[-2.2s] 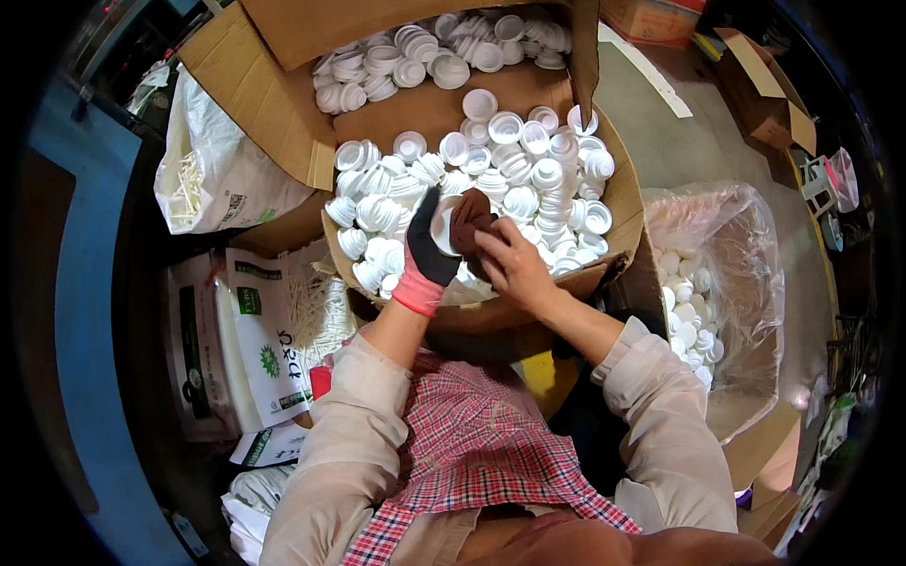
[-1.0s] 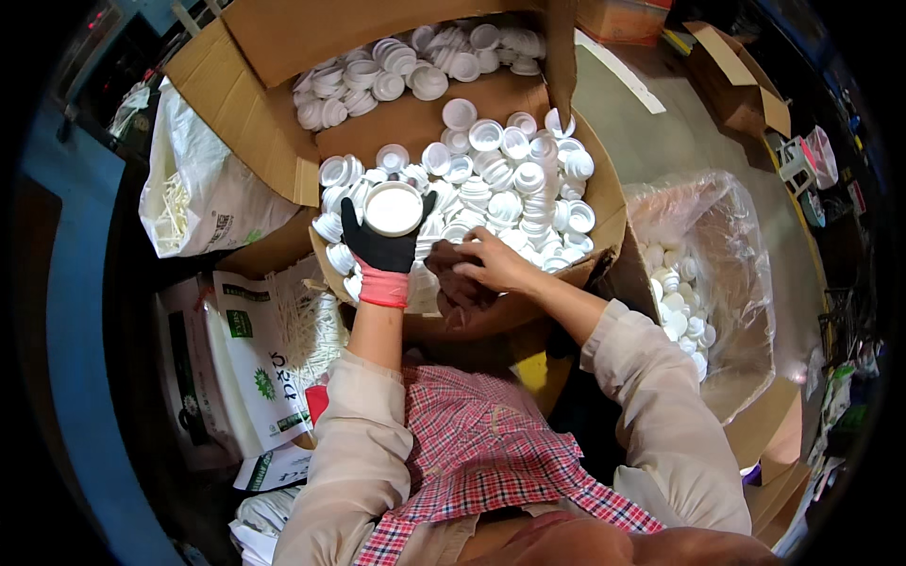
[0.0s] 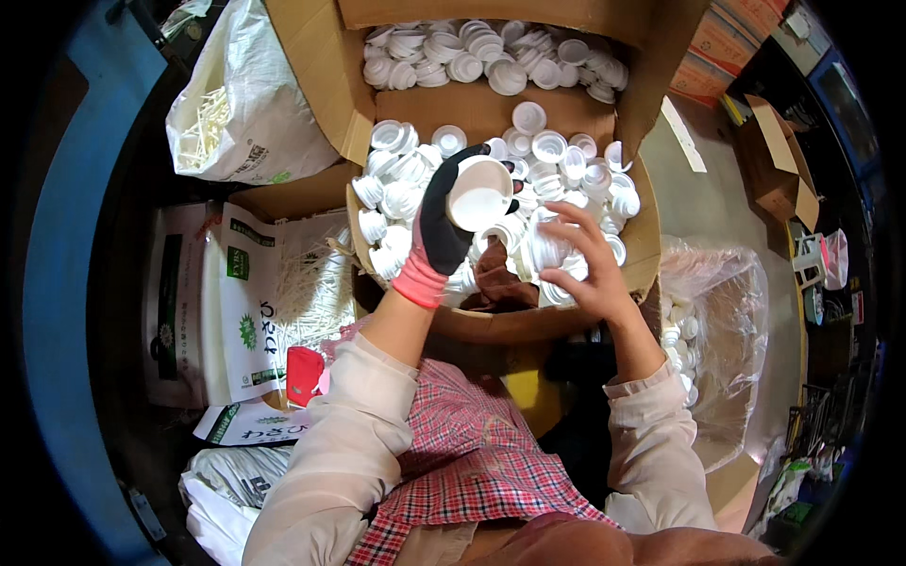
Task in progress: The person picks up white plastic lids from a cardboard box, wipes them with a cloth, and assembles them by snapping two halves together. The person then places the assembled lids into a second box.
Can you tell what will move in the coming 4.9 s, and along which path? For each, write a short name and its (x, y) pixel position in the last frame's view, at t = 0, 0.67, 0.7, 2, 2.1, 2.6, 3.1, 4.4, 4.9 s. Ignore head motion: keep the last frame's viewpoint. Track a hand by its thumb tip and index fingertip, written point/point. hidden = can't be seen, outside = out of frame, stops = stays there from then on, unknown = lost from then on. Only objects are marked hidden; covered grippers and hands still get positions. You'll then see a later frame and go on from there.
flat white plastic lid: (480, 194) (486, 200) (479, 198) (516, 238) (516, 239) (526, 229) (549, 229) (703, 340) hidden
ribbed white plastic lid half: (549, 241) (558, 251) (564, 247) (534, 239) (534, 239) (538, 236) (550, 236) (703, 341) (632, 393)
left hand: (496, 206)/(484, 160) (473, 185)/(496, 158) (454, 173)/(496, 159) (536, 267)/(530, 204) (537, 268)/(530, 202) (542, 236)/(549, 210) (541, 249)/(537, 208) (518, 231)/(523, 224) (529, 235)/(529, 231)
right hand: (546, 277)/(544, 228) (566, 284)/(555, 225) (586, 271)/(571, 212) (549, 272)/(537, 228) (550, 272)/(536, 228) (546, 276)/(538, 226) (567, 246)/(569, 209) (707, 346)/(706, 345) (637, 392)/(642, 395)

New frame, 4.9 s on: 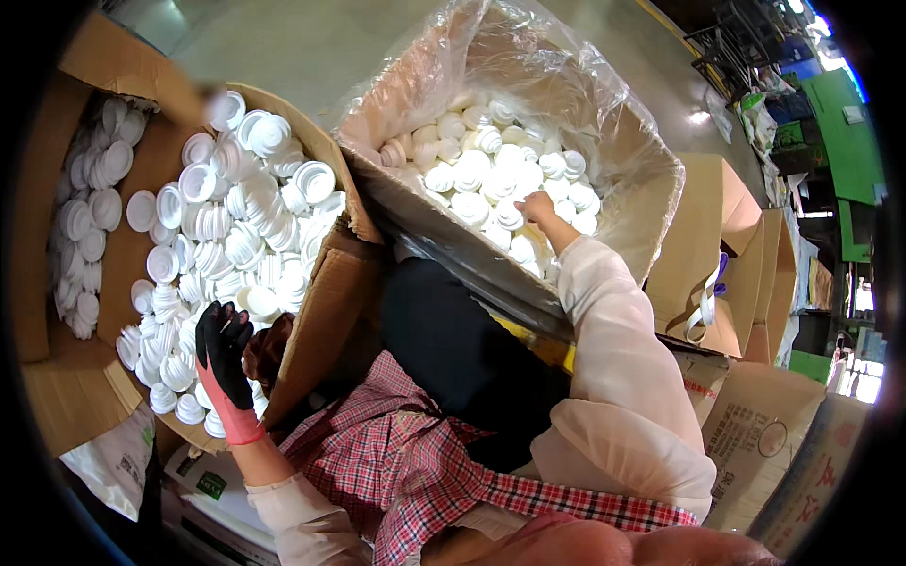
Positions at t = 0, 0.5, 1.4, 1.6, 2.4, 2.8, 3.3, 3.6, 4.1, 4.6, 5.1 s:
flat white plastic lid: hidden hidden (180, 370) (174, 381) (180, 381) (184, 376) (183, 389) (180, 394) (178, 399) (189, 361) (189, 359)
ribbed white plastic lid half: hidden hidden hidden (307, 264) (172, 342) (186, 350) (179, 394) (179, 396) (180, 392) (195, 364) (195, 363)
left hand: (211, 326)/(218, 305) (159, 361)/(160, 337) (140, 388)/(155, 337) (140, 393)/(147, 352) (208, 377)/(156, 359) (204, 374)/(165, 350) (200, 385)/(161, 359) (204, 388)/(153, 376) (198, 397)/(154, 373) (198, 381)/(184, 344) (171, 379)/(180, 347)
right hand: (512, 209)/(521, 205) (463, 139)/(462, 130) (284, 287)/(258, 248) (320, 281)/(298, 251) (211, 364)/(161, 334) (207, 369)/(169, 327) (214, 394)/(155, 393) (216, 399)/(158, 393) (217, 401)/(159, 396) (216, 384)/(175, 332) (193, 340)/(182, 326)

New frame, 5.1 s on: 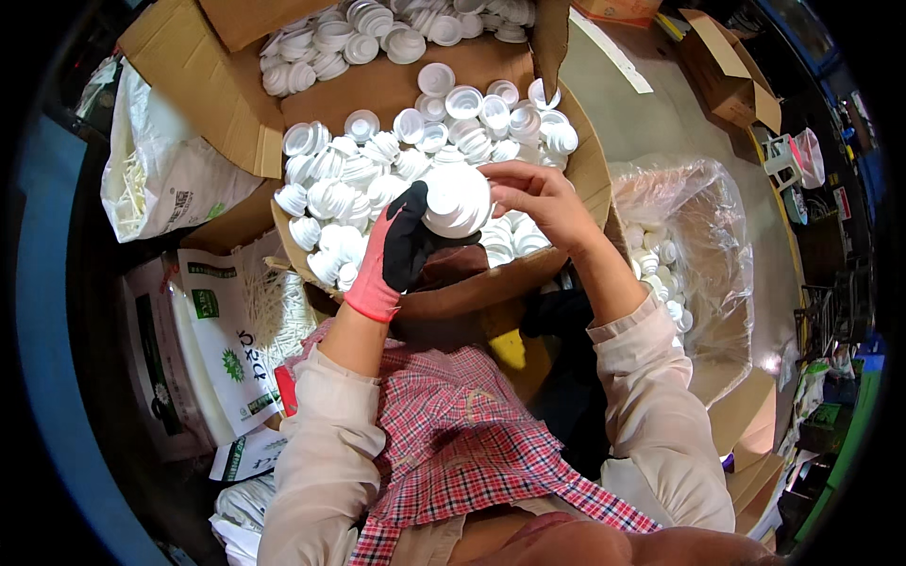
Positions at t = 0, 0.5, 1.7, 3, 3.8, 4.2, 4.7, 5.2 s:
flat white plastic lid: (454, 197) (464, 209) (547, 232) hidden hidden hidden hidden hidden
ribbed white plastic lid half: (456, 204) (465, 216) (544, 237) (653, 367) hidden hidden hidden hidden
left hand: (419, 189)/(444, 184) (467, 215)/(461, 188) (507, 255)/(491, 189) (492, 253)/(495, 233) (509, 245)/(505, 229) (454, 252)/(446, 238) (514, 294)/(491, 265) (267, 373)/(272, 381)
right hand: (493, 192)/(478, 175) (482, 243)/(460, 184) (549, 277)/(557, 214) (640, 361)/(658, 350) (658, 373)/(656, 366) (650, 347)/(649, 355) (659, 342)/(659, 349) (654, 347)/(656, 344)

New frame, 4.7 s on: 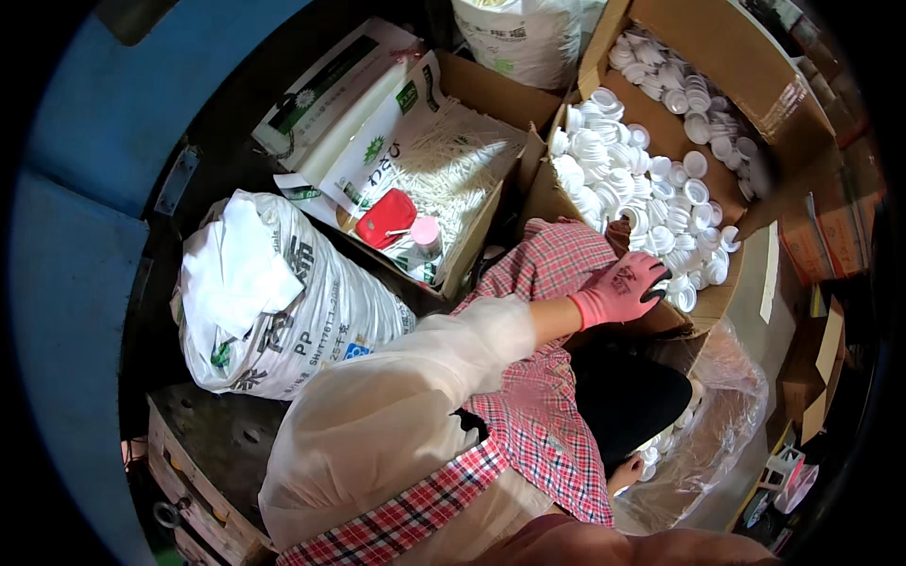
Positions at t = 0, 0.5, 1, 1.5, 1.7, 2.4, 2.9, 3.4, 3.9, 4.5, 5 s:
red zip pouch: (385, 218) (385, 218) (377, 222) (376, 163) (408, 117) (558, 300) (557, 302) (565, 302) (554, 309) stops
left hand: (652, 298)/(659, 270) (387, 183)/(381, 191) (392, 227)/(386, 223) (349, 153)/(343, 148) (366, 114)/(373, 117) (506, 310)/(528, 285) (513, 305)/(532, 282) (532, 292)/(540, 284) (530, 308)/(540, 294) (534, 311)/(543, 289) (537, 311)/(545, 288)
right hand: (640, 451)/(632, 459) (630, 455)/(630, 456) (627, 471)/(628, 474) (654, 454)/(659, 455) (697, 384)/(700, 372) (567, 327)/(572, 302) (569, 313)/(574, 290) (565, 322)/(571, 308) (601, 314)/(606, 301) (603, 308)/(606, 296) (604, 306)/(605, 296)

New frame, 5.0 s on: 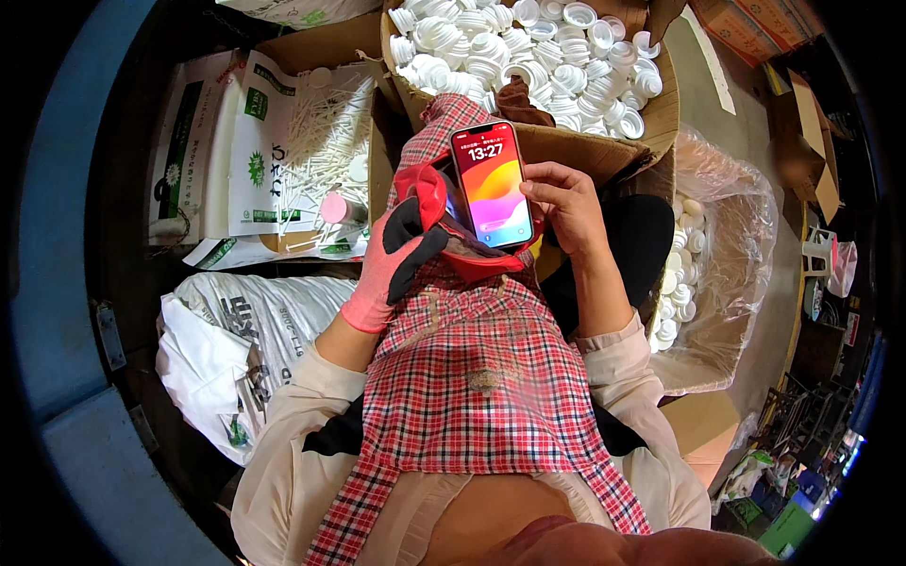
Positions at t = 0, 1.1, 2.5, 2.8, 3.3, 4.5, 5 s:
red zip pouch: (460, 226) (459, 222) (311, 217) hidden hidden (319, 167) hidden
flat white plastic lid: hidden hidden hidden hidden hidden (307, 85) (470, 32)
left hand: (442, 236)/(442, 206) (438, 235)/(443, 208) (298, 205)/(296, 199) (343, 171)/(339, 159) (373, 178)/(366, 154) (287, 88)/(292, 68) (454, 34)/(454, 24)
right hand: (524, 185)/(520, 174) (523, 195)/(522, 184) (592, 234)/(588, 230) (691, 206)/(691, 197) (663, 172)/(663, 169) (608, 138)/(607, 125) (520, 103)/(528, 94)

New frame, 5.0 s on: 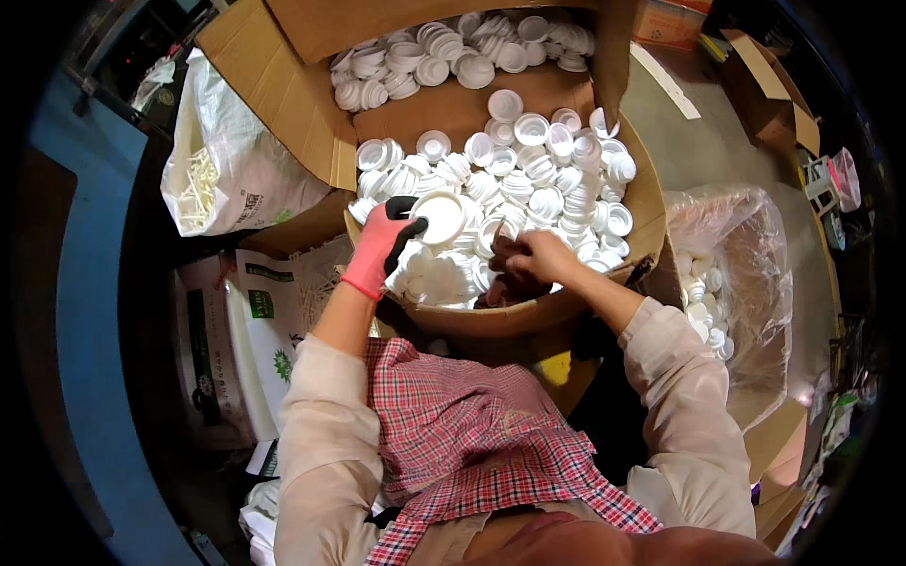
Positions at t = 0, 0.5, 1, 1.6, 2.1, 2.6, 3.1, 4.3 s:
brown cloth: (512, 272) (551, 246) (543, 237) (518, 266) (547, 260) (559, 253) (510, 259) (519, 264)
flat white plastic lid: (437, 218) (500, 216) (511, 207) (516, 224) (531, 248) (528, 256) hidden hidden
flat white plastic lid: hidden hidden hidden (455, 234) (455, 234) (479, 229) (500, 225) (465, 192)
left hand: (423, 225)/(419, 208) (476, 206)/(486, 192) (462, 178)/(507, 173) (508, 240)/(513, 236) (526, 228)/(523, 219) (459, 246)/(440, 206) (468, 203)/(515, 200) (405, 179)/(469, 154)
right hand: (510, 265)/(514, 249) (563, 229)/(562, 209) (541, 251)/(538, 239) (533, 253)/(523, 238) (552, 228)/(554, 213) (557, 232)/(549, 222) (525, 269)/(516, 254) (567, 197)/(576, 184)

